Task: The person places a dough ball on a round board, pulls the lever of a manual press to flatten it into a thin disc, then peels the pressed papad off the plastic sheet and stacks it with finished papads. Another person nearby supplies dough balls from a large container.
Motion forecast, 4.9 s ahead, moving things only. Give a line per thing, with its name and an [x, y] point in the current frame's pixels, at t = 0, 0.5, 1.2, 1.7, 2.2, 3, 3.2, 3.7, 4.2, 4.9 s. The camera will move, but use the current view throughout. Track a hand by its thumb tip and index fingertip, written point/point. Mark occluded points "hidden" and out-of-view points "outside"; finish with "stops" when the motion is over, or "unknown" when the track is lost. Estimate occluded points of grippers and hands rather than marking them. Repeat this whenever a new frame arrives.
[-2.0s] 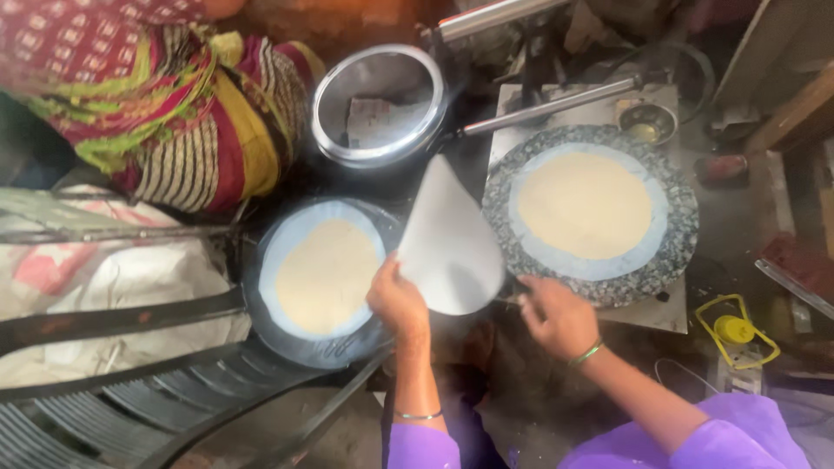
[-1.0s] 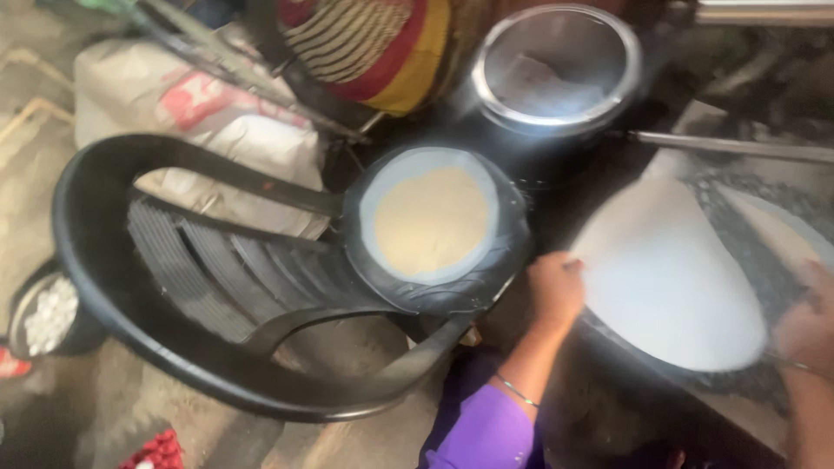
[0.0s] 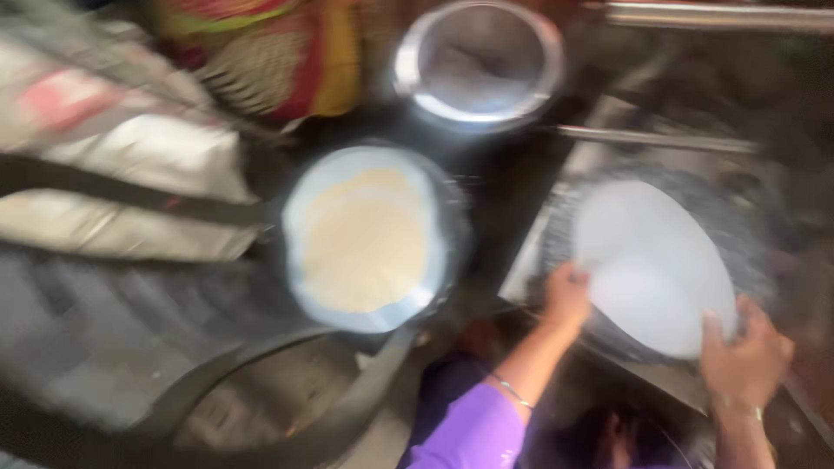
round translucent plastic sheet: [652, 267] [644, 275] [645, 274] [634, 275] stops
left hand: [586, 273]/[588, 269] [585, 281]/[581, 273] [611, 269]/[578, 248] [617, 265]/[586, 244] [600, 263]/[561, 242] [585, 271]/[551, 251] [564, 281]/[533, 265] [601, 354]/[591, 345] outside/[625, 451] [612, 468]/[609, 449]
right hand: [698, 316]/[737, 302] [710, 333]/[744, 320] [747, 231]/[758, 228] [745, 168]/[737, 184] [684, 286]/[685, 269] [649, 307]/[670, 285] [787, 425]/[775, 405] outside unknown

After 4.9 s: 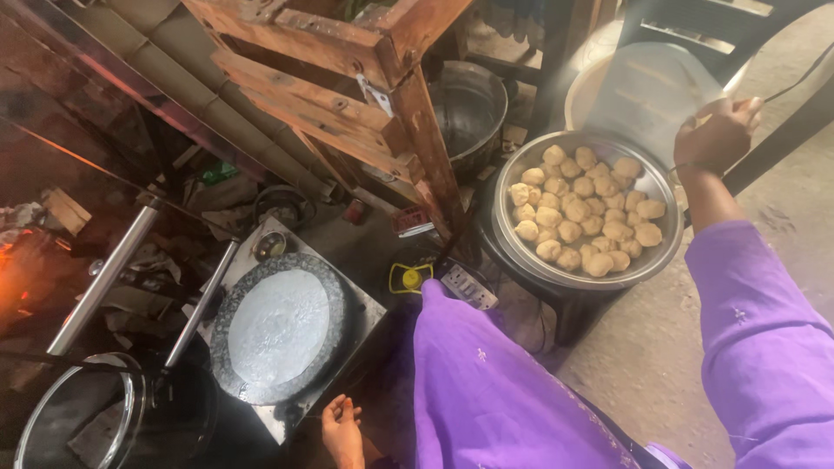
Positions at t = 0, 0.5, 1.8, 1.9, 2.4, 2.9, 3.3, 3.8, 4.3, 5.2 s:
round translucent plastic sheet: [658, 102] [652, 103] [658, 105] [663, 106] [657, 101] [651, 105] [652, 104] [590, 111] [464, 251] [515, 263]
left hand: [347, 394]/[343, 390] [343, 398]/[340, 393] [355, 393]/[350, 388] [356, 392]/[351, 387] [355, 393]/[351, 388] [354, 392]/[352, 387] [356, 391]/[353, 386] [392, 363]/[377, 349] [493, 297]/[486, 293] [488, 312]/[486, 308]
right hand: [693, 120]/[701, 118] [657, 131]/[656, 132] [679, 131]/[677, 126] [684, 129]/[693, 118] [676, 126]/[684, 125] [636, 152]/[637, 152] [689, 134]/[679, 132] [645, 141]/[649, 146] [446, 306]/[455, 294] [513, 261]/[508, 215]

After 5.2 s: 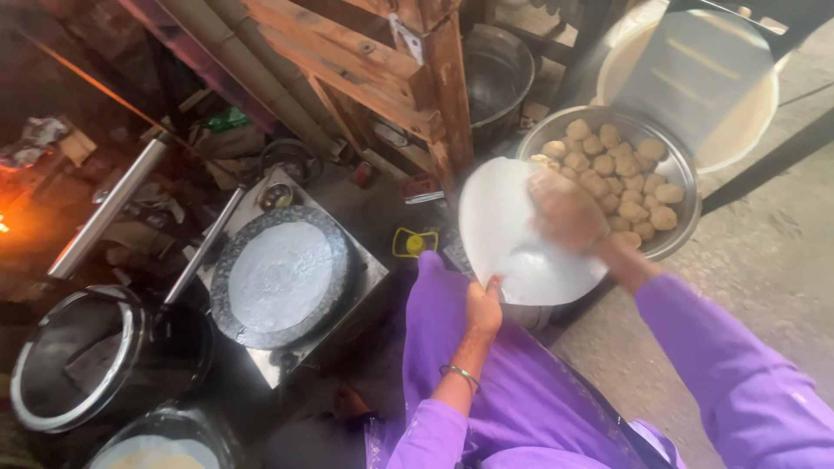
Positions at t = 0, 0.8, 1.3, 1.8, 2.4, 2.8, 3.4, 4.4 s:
round translucent plastic sheet: [528, 232] [253, 320] [222, 314] [206, 313] [211, 310] stops
dough ball: hidden [561, 147] [348, 207] [290, 260] [271, 266] [266, 262] [275, 261] [259, 269]
left hand: [495, 278]/[492, 275] [281, 363]/[275, 354] [246, 351]/[236, 350] [228, 345]/[224, 339] [228, 346]/[226, 343] [239, 334]/[234, 333] stops
right hand: [527, 229]/[527, 182] [566, 133]/[561, 130] [336, 208]/[335, 201] [289, 257]/[279, 255] [272, 293]/[258, 259] [255, 286]/[257, 264] [275, 272]/[270, 259] [271, 297]/[260, 263]

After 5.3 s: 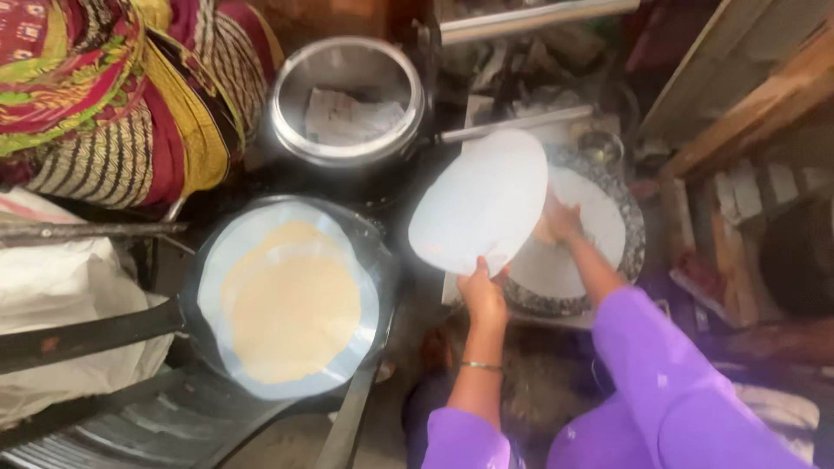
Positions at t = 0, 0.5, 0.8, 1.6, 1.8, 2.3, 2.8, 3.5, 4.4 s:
round translucent plastic sheet: [480, 203] [471, 206] [555, 178] [558, 235] [549, 228] stops
left hand: [479, 254]/[473, 244] [476, 260]/[470, 252] [508, 258]/[516, 223] [601, 253]/[576, 207] [608, 254]/[575, 199] [606, 246]/[573, 198] [564, 319]/[531, 286] [541, 276]/[513, 246] [548, 279]/[529, 249]
right hand: [527, 223]/[536, 193] [561, 223]/[576, 219] [645, 302]/[620, 304] [571, 322]/[572, 317] [569, 325]/[568, 315] [579, 313]/[575, 306] [557, 287]/[577, 251] [519, 244]/[537, 206] [558, 305]/[558, 305]

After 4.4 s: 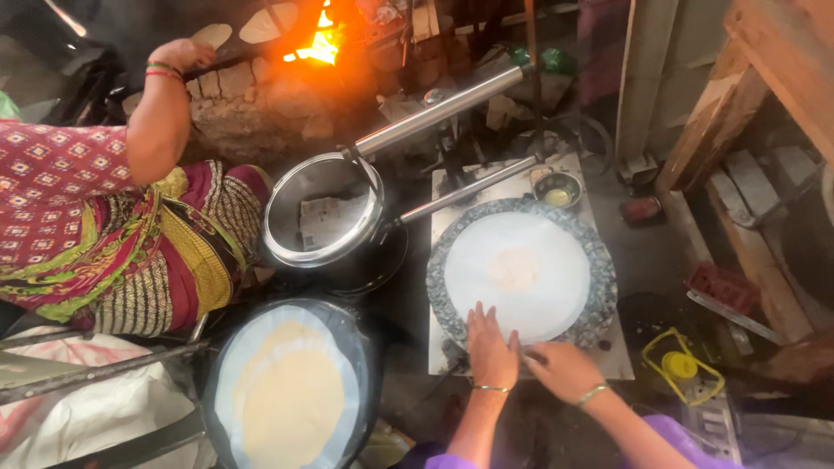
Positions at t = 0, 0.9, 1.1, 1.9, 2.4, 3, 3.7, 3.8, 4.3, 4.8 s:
press lever frame with steel rollers: [439, 111] [437, 116] [435, 118] [473, 171] [502, 262] stops
left hand: [515, 334]/[490, 308] outside outside [444, 117]/[394, 97] outside/[538, 449] outside/[544, 455] outside/[543, 456] outside/[544, 456] outside/[547, 456] [580, 468]/[550, 454]
right hand: [529, 361]/[533, 360] [540, 307]/[536, 306] [555, 293]/[552, 289] [629, 304]/[620, 297] [789, 370]/[796, 363] outside outside outside outside outside/[833, 463]

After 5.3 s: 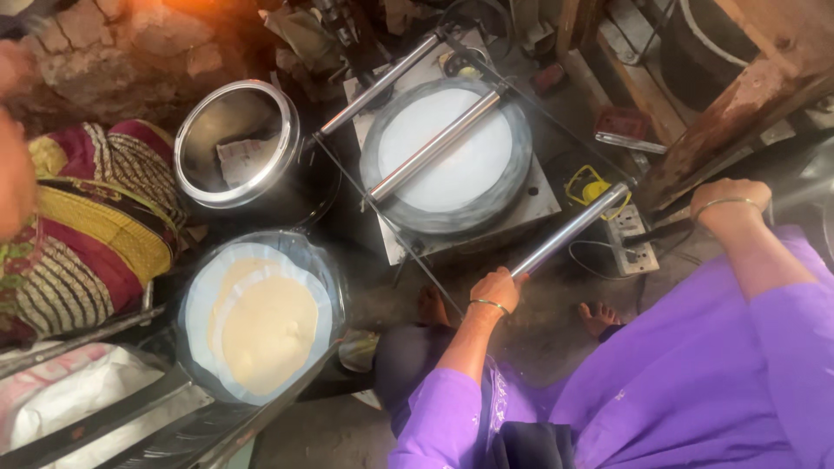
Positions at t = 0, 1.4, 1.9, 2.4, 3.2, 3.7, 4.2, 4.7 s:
left hand: [526, 274]/[504, 281] [526, 280]/[501, 283] [526, 280]/[501, 281] [526, 281]/[500, 280] [527, 284]/[499, 281] [529, 278]/[507, 273] [535, 272]/[510, 266] [532, 252]/[521, 249]
right hand: [706, 198]/[708, 200] [745, 196]/[745, 200] [734, 212]/[741, 207] [741, 200]/[741, 202] [743, 202]/[744, 203] [738, 201]/[738, 205] [738, 206]/[739, 205] [732, 199]/[731, 202]

